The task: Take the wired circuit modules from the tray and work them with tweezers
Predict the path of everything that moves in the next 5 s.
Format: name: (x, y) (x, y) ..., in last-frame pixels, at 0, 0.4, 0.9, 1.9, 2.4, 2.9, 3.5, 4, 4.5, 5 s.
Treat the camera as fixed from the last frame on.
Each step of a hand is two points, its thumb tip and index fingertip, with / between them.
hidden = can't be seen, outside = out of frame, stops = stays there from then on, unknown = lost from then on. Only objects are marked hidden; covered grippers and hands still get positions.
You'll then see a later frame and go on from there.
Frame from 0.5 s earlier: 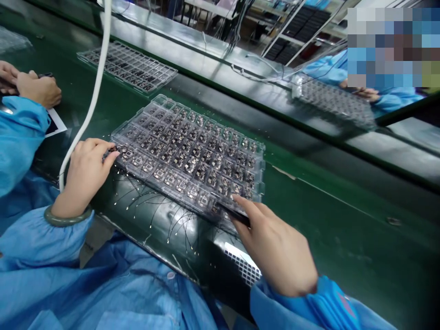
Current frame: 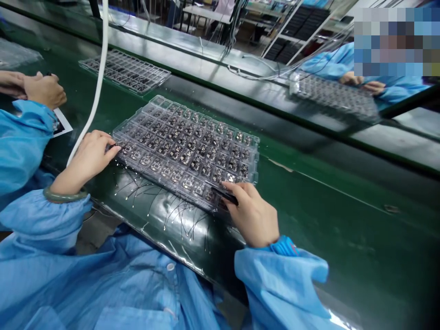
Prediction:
small wired circuit module: (111, 147) (114, 152) (220, 238) (230, 258) (231, 259) (231, 264) (227, 256) (226, 254) (234, 256) (233, 257)
black tweezers: (227, 195) (248, 196) (367, 313) (274, 285) (268, 286) (274, 298) (249, 275) (248, 270) (269, 279) (266, 281)
left hand: (118, 148)/(114, 145) (119, 159)/(120, 153) (219, 232)/(223, 251) (222, 254)/(218, 246) (219, 251)/(216, 252) (224, 255)/(218, 258) (217, 252)/(212, 254) (218, 250)/(210, 252) (224, 250)/(220, 249) (223, 250)/(218, 247)
right hand: (230, 195)/(223, 183) (234, 189)/(230, 182) (293, 254)/(282, 241) (246, 254)/(240, 264) (243, 253)/(236, 263) (244, 260)/(237, 270) (224, 256)/(229, 259) (223, 254)/(230, 258) (233, 255)/(242, 261) (233, 255)/(242, 262)

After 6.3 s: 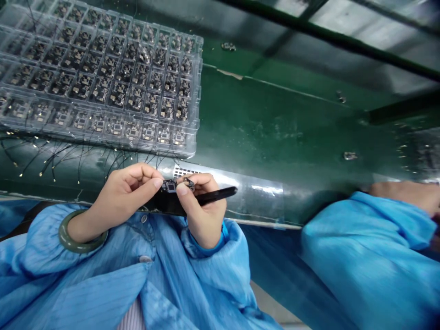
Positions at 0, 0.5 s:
small wired circuit module: (177, 185) (197, 216)
black tweezers: (212, 196) (281, 194)
left hand: (161, 180)/(158, 187) (187, 204)/(186, 211)
right hand: (182, 185)/(184, 186) (282, 183)/(256, 180)

